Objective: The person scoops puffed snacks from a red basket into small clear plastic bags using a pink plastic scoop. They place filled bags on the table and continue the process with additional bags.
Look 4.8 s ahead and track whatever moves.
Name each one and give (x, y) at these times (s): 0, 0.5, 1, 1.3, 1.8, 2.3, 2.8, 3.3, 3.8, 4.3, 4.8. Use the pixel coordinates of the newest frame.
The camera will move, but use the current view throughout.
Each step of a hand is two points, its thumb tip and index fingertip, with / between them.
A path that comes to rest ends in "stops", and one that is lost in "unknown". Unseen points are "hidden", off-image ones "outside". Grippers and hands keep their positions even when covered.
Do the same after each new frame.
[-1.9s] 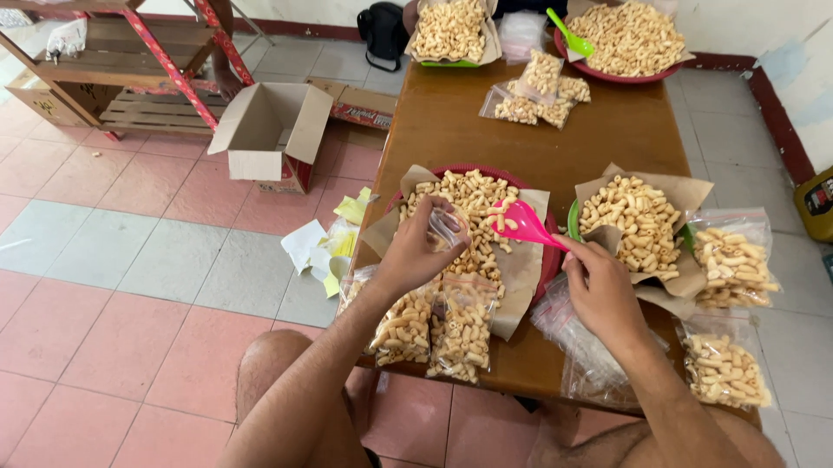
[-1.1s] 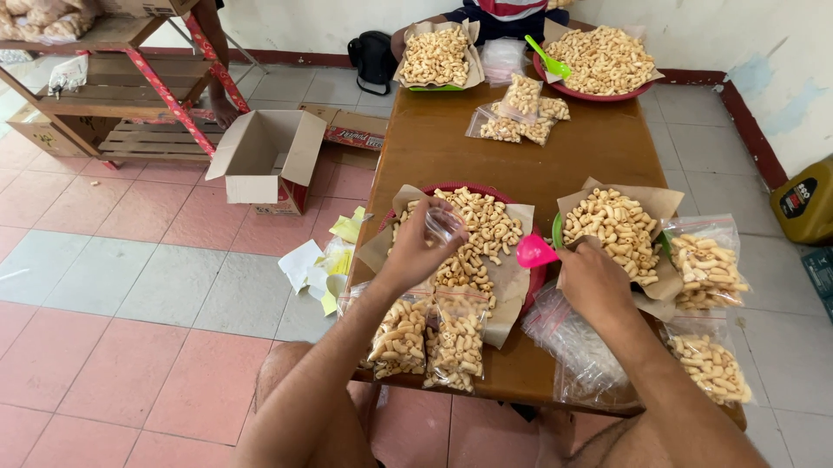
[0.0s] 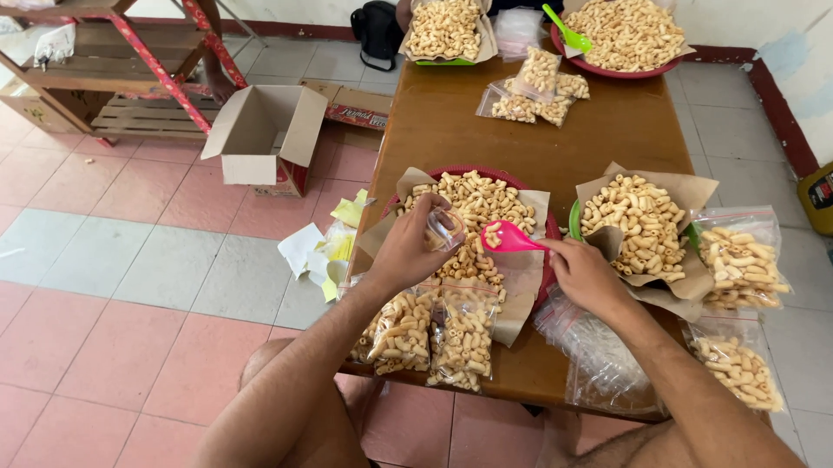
pink plastic scoop: (513, 238) (499, 219) (539, 254) (500, 251) (514, 223) (514, 213) (504, 273) (527, 230) (516, 197) (540, 228) (513, 257)
small clear plastic bag: (442, 230) (453, 235) (454, 230) (457, 230) (455, 233) (455, 229) (456, 229) (457, 233) (461, 228) (443, 228) (439, 224)
left hand: (462, 246)/(447, 212) (470, 253)/(455, 217) (470, 248)/(455, 213) (469, 247)/(457, 213) (469, 250)/(455, 215) (474, 246)/(458, 213) (471, 247)/(458, 212) (470, 251)/(457, 214) (476, 248)/(463, 216) (442, 196)/(444, 180) (454, 209)/(449, 187)
right hand: (553, 262)/(532, 247) (552, 262)/(529, 235) (571, 273)/(557, 263) (533, 272)/(515, 259) (564, 256)/(544, 234) (563, 261)/(546, 232) (538, 284)/(522, 275) (575, 256)/(556, 241) (566, 249)/(549, 217) (566, 261)/(554, 240) (551, 279)/(530, 269)

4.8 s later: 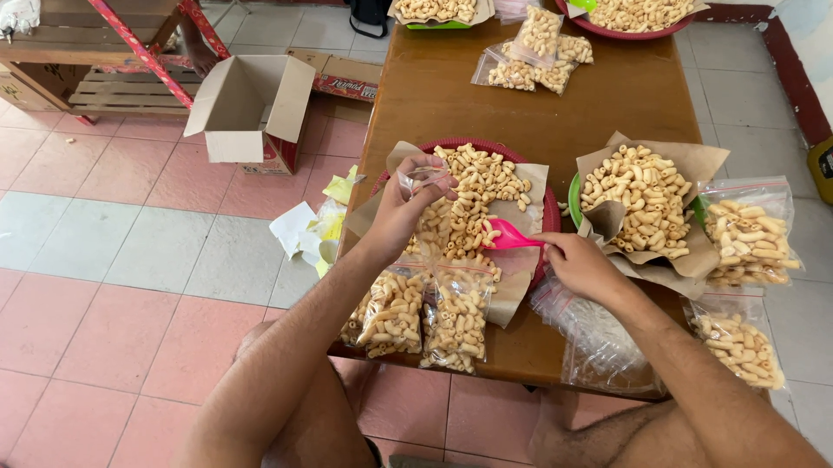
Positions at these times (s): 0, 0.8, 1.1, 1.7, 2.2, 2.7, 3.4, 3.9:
pink plastic scoop: (509, 237) (500, 184) (524, 175) (538, 203) (507, 241) (526, 199) (537, 206) (511, 264)
small clear plastic bag: (429, 203) (457, 207) stops
left hand: (445, 186)/(440, 162) (480, 229)/(467, 192) (478, 224)/(469, 188) (475, 224)/(467, 189) (471, 227)/(466, 190) (477, 228)/(470, 193) (479, 225)/(470, 192) (480, 222)/(469, 190)
right hand: (548, 260)/(527, 250) (560, 239)/(536, 203) (576, 229)/(557, 195) (578, 239)/(563, 216) (554, 255)/(530, 246) (591, 226)/(562, 208) (583, 238)/(569, 223) (558, 268)/(538, 263)

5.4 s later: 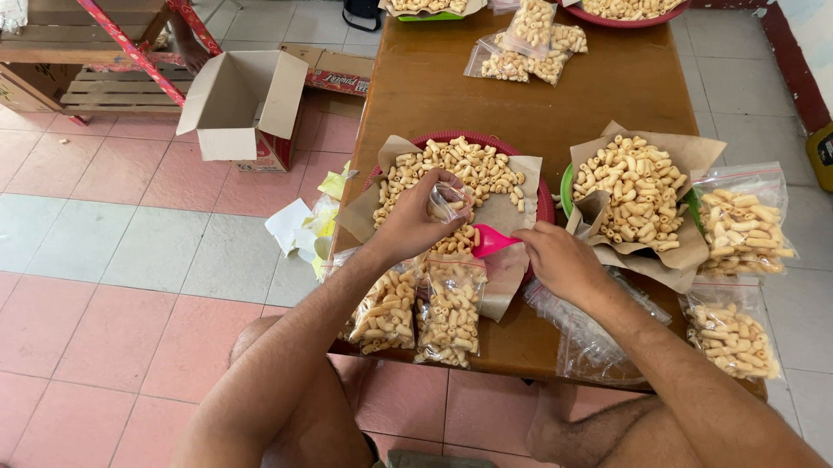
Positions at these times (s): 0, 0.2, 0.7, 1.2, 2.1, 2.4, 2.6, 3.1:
pink plastic scoop: (493, 241) (498, 226) (510, 183) (531, 220) (514, 177) (500, 173) (513, 170) (517, 223)
left hand: (470, 221)/(459, 189) (468, 222)/(458, 189) (465, 231)/(454, 193) (470, 214)/(457, 185) (463, 233)/(453, 186) (471, 236)/(458, 190) (474, 232)/(462, 186) (466, 204)/(453, 157)
right hand: (531, 249)/(514, 240) (545, 239)/(528, 230) (570, 216)/(547, 194) (575, 239)/(561, 228) (572, 211)/(550, 192) (563, 214)/(540, 188) (571, 210)/(553, 182) (551, 251)/(535, 239)

